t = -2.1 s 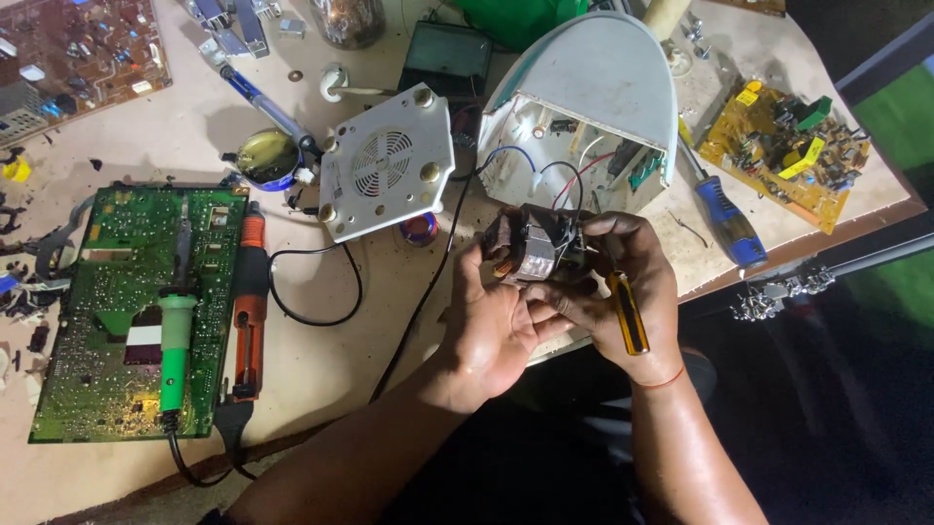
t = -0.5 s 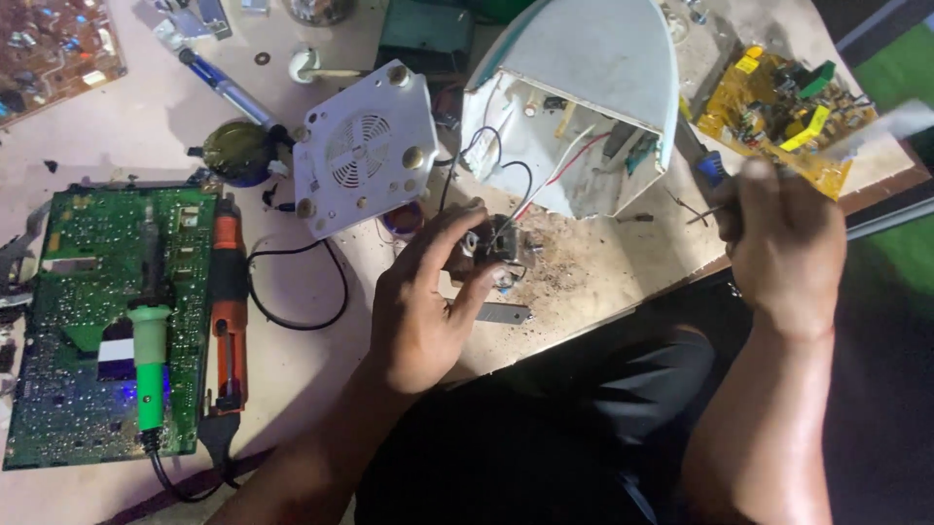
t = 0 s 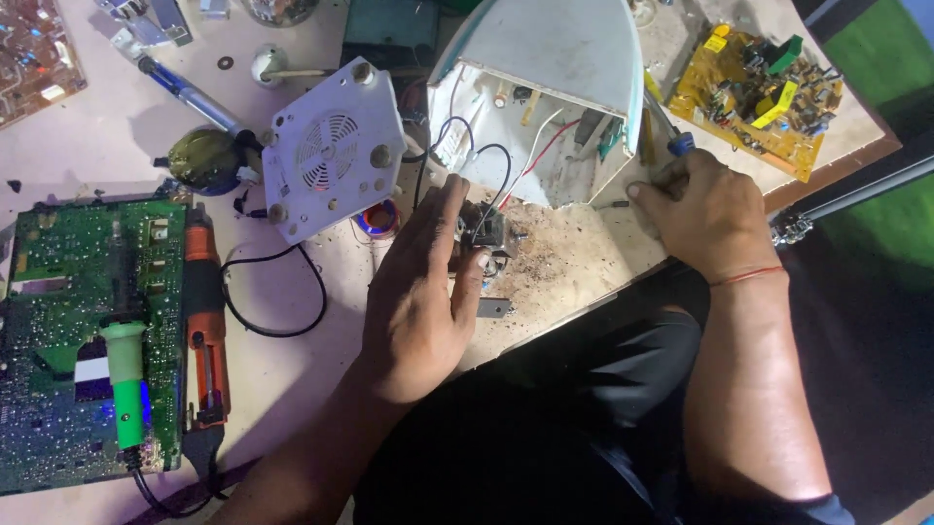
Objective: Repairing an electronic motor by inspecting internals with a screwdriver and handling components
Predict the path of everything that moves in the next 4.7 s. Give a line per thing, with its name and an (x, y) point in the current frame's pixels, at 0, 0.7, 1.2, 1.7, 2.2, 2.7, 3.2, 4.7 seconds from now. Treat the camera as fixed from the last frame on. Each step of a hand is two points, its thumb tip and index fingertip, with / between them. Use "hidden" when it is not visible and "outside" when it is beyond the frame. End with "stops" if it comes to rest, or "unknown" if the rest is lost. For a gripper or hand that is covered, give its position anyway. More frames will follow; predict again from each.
carbon brush with spring: (613, 204) (621, 228) (592, 268) (543, 294) (518, 284) (485, 262) (521, 287) (530, 289)
flat metal blade: (490, 308) (490, 308) (490, 308) (509, 292) (527, 278) (544, 264) (559, 268) (569, 261)
left hand: (479, 253)/(460, 185) (460, 258)/(430, 179) (477, 264)/(460, 218) (530, 320)/(537, 291) (507, 304)/(504, 275) (475, 286)/(467, 260) (519, 303)/(511, 281) (532, 310)/(523, 293)
right hand: (631, 189)/(669, 186) (639, 233)/(639, 222) (606, 283)/(608, 257) (570, 327)/(569, 281) (492, 322)/(514, 318) (593, 296)/(594, 265) (558, 312)/(550, 295) (562, 319)/(575, 259)

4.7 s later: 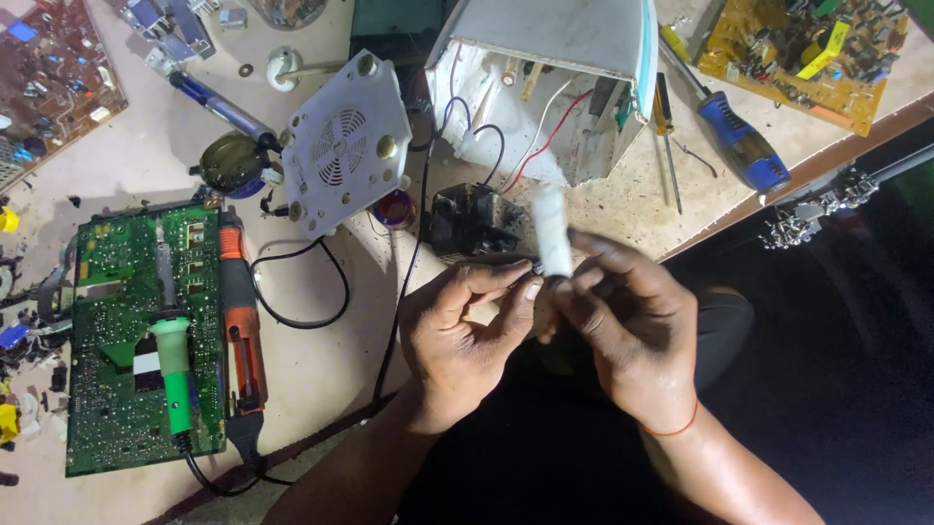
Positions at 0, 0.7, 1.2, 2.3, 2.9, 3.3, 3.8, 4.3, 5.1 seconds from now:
carbon brush with spring: (533, 270) (527, 276) (546, 274) (510, 282) (510, 295) (510, 299) (521, 293) (524, 289) (513, 280)
flat metal blade: (552, 236) (549, 242) (614, 226) (555, 256) (538, 264) (537, 271) (546, 268) stops
left hand: (534, 292)/(523, 274) (529, 308)/(517, 282) (533, 307)/(519, 287) (510, 296)/(509, 273) (519, 300)/(511, 280) (517, 303)/(511, 281) (513, 306)/(516, 284) (527, 295)/(525, 280) (514, 295)/(511, 275)
right hand: (563, 299)/(575, 235) (562, 306)/(574, 243) (579, 296)/(584, 268) (563, 309)/(604, 217) (551, 314)/(561, 261) stops

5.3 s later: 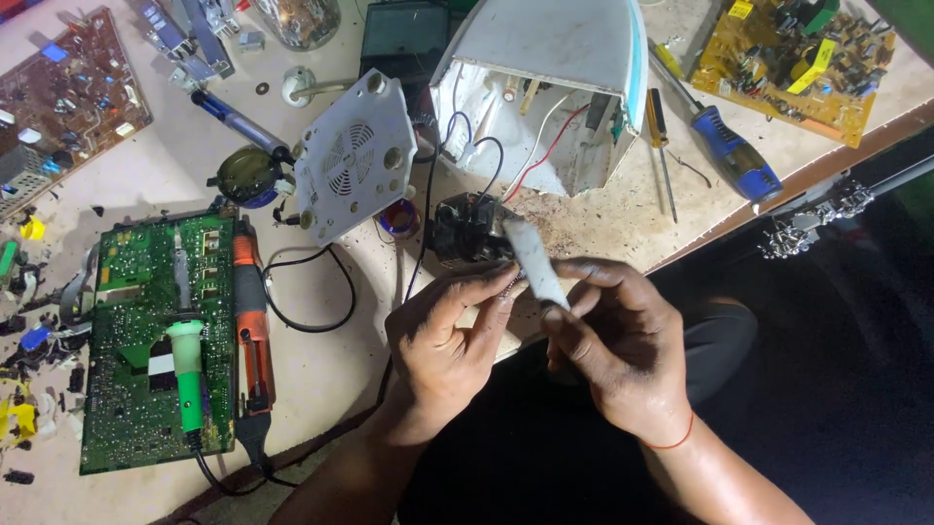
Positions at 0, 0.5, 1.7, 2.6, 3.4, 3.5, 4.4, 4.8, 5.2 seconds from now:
carbon brush with spring: (512, 283) (513, 283) (504, 271) (497, 262) (509, 280) stops
left hand: (511, 296)/(508, 275) (515, 292)/(509, 278) (509, 283)/(503, 264) (505, 283)/(496, 255) (523, 288)/(499, 266) (522, 286)/(501, 269) (520, 284)/(510, 270) stops

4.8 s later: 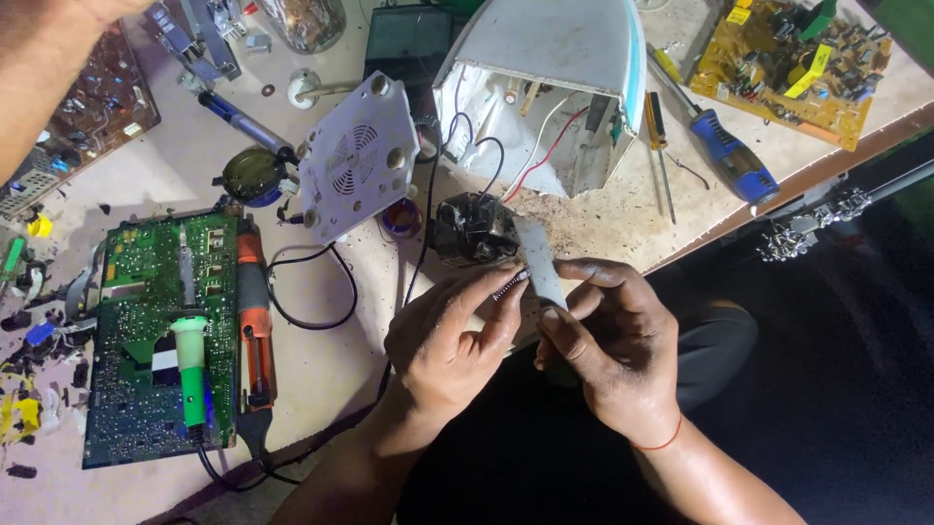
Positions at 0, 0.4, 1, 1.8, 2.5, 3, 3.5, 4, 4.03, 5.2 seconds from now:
carbon brush with spring: (511, 284) (511, 283) (514, 284) (519, 280) (515, 270) (485, 252) stops
flat metal blade: (540, 265) (540, 266) (540, 267) (546, 266) (561, 261) (539, 283) (529, 287) (531, 288) (527, 289) (537, 286)
left hand: (522, 284)/(513, 269) (522, 281)/(513, 269) (524, 284)/(518, 271) (525, 283)/(516, 262) (518, 272)/(505, 256) (494, 256)/(471, 240) stops
right hand: (548, 319)/(563, 274) (546, 321)/(562, 276) (549, 319)/(562, 274) (552, 318)/(568, 272) (564, 313)/(580, 269) (547, 328)/(564, 288) stops

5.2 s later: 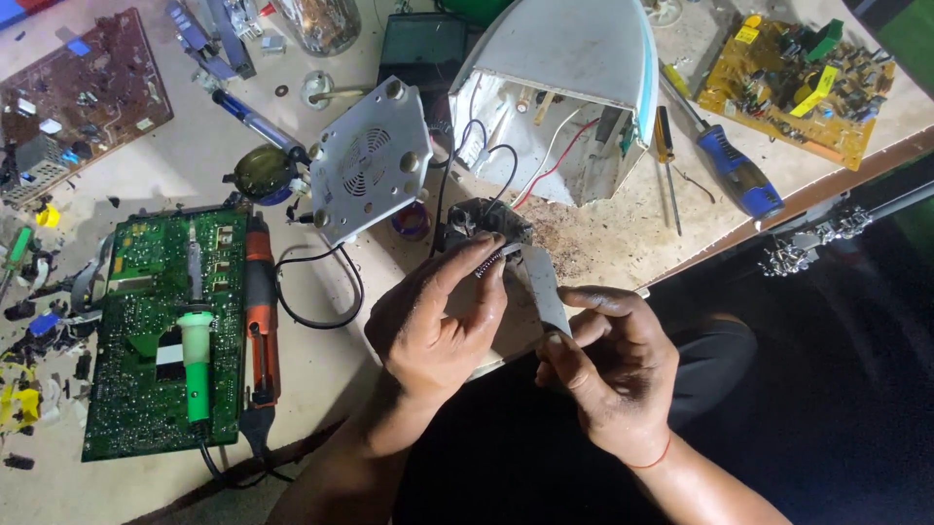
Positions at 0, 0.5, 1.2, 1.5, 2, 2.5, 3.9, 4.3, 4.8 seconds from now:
carbon brush with spring: (496, 258) (493, 261) (495, 262) (497, 263) (495, 267) (496, 269) (554, 495) (532, 309) (471, 261)
flat metal blade: (546, 293) (540, 297) (543, 297) (537, 302) (537, 302) (538, 300) (633, 392) (561, 240) (540, 271)
left hand: (501, 261)/(485, 242) (496, 261)/(486, 248) (497, 261)/(487, 247) (497, 263)/(493, 249) (500, 261)/(493, 246) (503, 263)/(497, 252) (477, 404)/(511, 396) (526, 323)/(535, 296) (475, 286)/(466, 254)
right hand: (549, 342)/(570, 300) (545, 344)/(563, 302) (549, 343)/(569, 302) (543, 348)/(561, 306) (539, 348)/(560, 307) (547, 344)/(565, 305) (606, 484)/(591, 485) (551, 323)/(551, 299) (549, 334)/(582, 244)

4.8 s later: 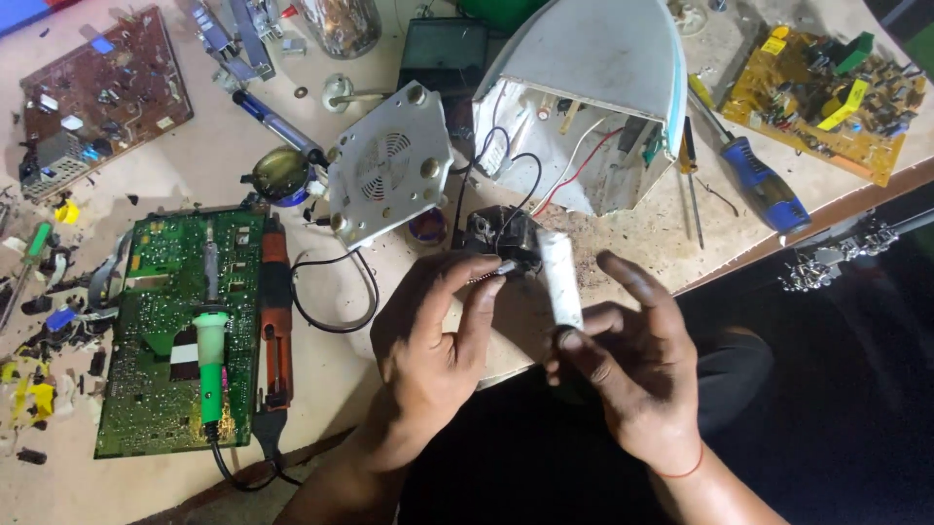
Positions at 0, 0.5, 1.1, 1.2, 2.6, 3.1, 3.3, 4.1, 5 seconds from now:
flat metal blade: (562, 283) (536, 296) (534, 298) (530, 303) (540, 310) (544, 308) (543, 309) (543, 309) (558, 294)
right hand: (570, 347)/(606, 257) (551, 356)/(558, 292) (546, 361)/(553, 301) (546, 365)/(551, 302) (559, 364)/(562, 306) (567, 362)/(568, 303) (570, 363)/(568, 306) (568, 363)/(568, 306) (578, 345)/(583, 302)

